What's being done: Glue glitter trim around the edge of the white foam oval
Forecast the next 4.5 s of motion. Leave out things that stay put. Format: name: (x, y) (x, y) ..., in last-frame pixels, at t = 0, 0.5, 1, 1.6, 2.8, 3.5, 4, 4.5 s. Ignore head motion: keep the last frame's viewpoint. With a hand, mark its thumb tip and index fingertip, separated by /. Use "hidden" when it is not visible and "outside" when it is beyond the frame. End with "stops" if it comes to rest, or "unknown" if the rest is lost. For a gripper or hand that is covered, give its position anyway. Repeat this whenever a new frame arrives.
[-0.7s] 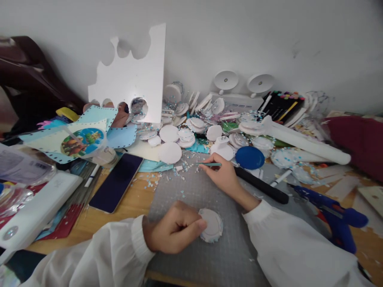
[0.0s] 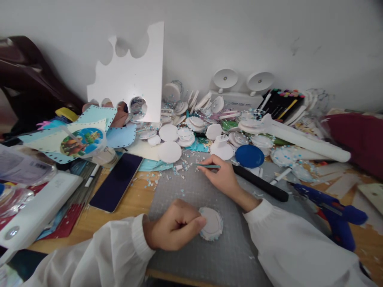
teal tweezers: (209, 167) (219, 162) (212, 166) (238, 179) (242, 199) (250, 213) (250, 214) (248, 211)
left hand: (205, 221)/(182, 231) (206, 223)/(182, 232) (206, 224)/(183, 233) (203, 200)/(187, 214) (207, 204)/(205, 206) (213, 217)/(212, 216) stops
right hand: (200, 166)/(203, 166) (206, 161)/(211, 164) (202, 166)/(204, 167) (228, 176)/(234, 180) (235, 200)/(242, 199) (236, 215)/(242, 212) (239, 217)/(245, 215) (237, 213)/(246, 213)

